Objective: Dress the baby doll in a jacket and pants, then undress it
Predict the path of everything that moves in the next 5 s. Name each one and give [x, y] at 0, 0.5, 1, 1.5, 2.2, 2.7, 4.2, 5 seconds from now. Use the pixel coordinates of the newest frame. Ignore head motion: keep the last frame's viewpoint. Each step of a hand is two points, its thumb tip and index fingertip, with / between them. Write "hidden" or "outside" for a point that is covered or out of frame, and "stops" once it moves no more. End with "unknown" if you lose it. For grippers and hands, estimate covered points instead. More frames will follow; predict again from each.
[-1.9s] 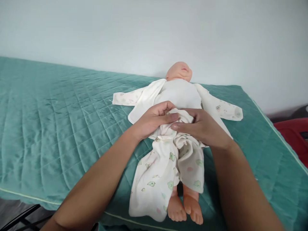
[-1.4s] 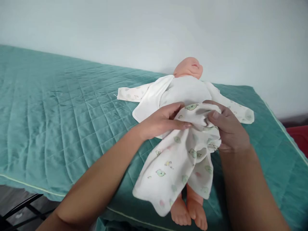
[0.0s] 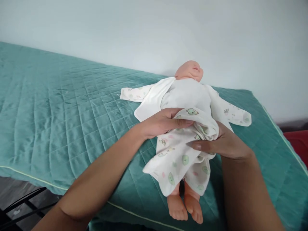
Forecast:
white patterned baby pants: [185, 151] [188, 156] [191, 162] [197, 202] [195, 207] [196, 209] [180, 172] [180, 162]
baby doll: [187, 104] [187, 104] [187, 104] [187, 104] [192, 126] [199, 131] [231, 132] [231, 132]
left hand: [195, 122]/[195, 121] [200, 149]/[199, 137] [194, 142]/[192, 140] [216, 211]/[212, 198] outside/[185, 230] outside [166, 120]/[155, 135] [172, 107]/[159, 119]
right hand: [191, 146]/[182, 133] [196, 140]/[190, 129] [207, 164]/[188, 144] [188, 175]/[184, 166] [189, 168]/[184, 169] [189, 173]/[185, 172] [188, 162]/[177, 152] [187, 144]/[183, 140]

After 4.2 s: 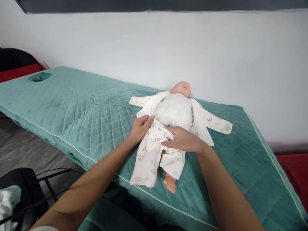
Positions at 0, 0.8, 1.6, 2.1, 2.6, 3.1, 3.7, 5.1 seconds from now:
white patterned baby pants: [158, 151] [159, 144] [163, 146] [163, 146] [163, 147] [162, 148] [162, 148] [164, 141]
left hand: [154, 116]/[146, 126] [160, 108]/[151, 117] [156, 126]/[154, 121] [156, 118]/[157, 117] [158, 120]/[161, 119] [161, 121]/[164, 123] [160, 121]/[159, 125] [155, 110]/[149, 115]
right hand: [163, 143]/[159, 138] [162, 129]/[163, 130] [169, 123]/[167, 124] [168, 126]/[168, 119] [164, 128]/[165, 122] [162, 129]/[165, 125] [161, 130]/[164, 128] [188, 116]/[187, 117]

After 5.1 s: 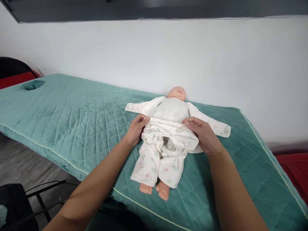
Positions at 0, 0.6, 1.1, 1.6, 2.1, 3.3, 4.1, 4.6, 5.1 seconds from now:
white patterned baby pants: [162, 149] [162, 147] [163, 143] [162, 147] [164, 147] [169, 150] [167, 147] [167, 148] [164, 148]
left hand: [151, 117]/[146, 122] [153, 115]/[148, 121] [155, 107]/[151, 112] [156, 117]/[153, 118] [152, 118]/[153, 115] [156, 123]/[158, 119] [155, 123]/[155, 121] [157, 121]/[156, 115] [155, 117]/[154, 111]
right hand: [185, 122]/[185, 123] [187, 121]/[191, 118] [187, 119]/[191, 118] [187, 129]/[187, 124] [189, 129]/[189, 127] [187, 126]/[186, 120] [183, 129]/[185, 122] [184, 129]/[186, 126] [185, 127]/[184, 123]

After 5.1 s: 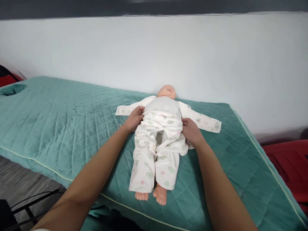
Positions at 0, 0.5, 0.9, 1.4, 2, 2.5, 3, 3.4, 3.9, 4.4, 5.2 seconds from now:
left hand: [147, 117]/[145, 111] [149, 122]/[152, 118] [148, 124]/[151, 118] [148, 122]/[152, 116] [152, 121]/[154, 116] [153, 118]/[150, 119] [152, 116]/[151, 117] [144, 108]/[146, 105] [156, 116]/[154, 115] [158, 113]/[154, 115] [158, 101]/[155, 103]
right hand: [178, 126]/[177, 121] [178, 127]/[175, 126] [175, 127]/[172, 122] [173, 125]/[170, 118] [175, 123]/[172, 117] [176, 124]/[172, 116] [175, 121]/[174, 118] [180, 116]/[182, 118] [176, 119]/[179, 120] [171, 123]/[175, 124] [174, 106]/[178, 112]

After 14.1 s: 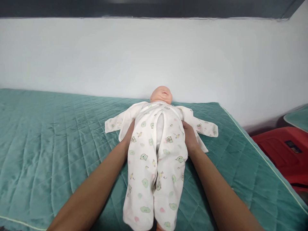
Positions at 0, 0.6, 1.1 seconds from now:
white patterned baby pants: [157, 160] [158, 152] [158, 151]
right hand: [172, 125]/[170, 122] [177, 119]/[177, 113] [181, 116]/[179, 113]

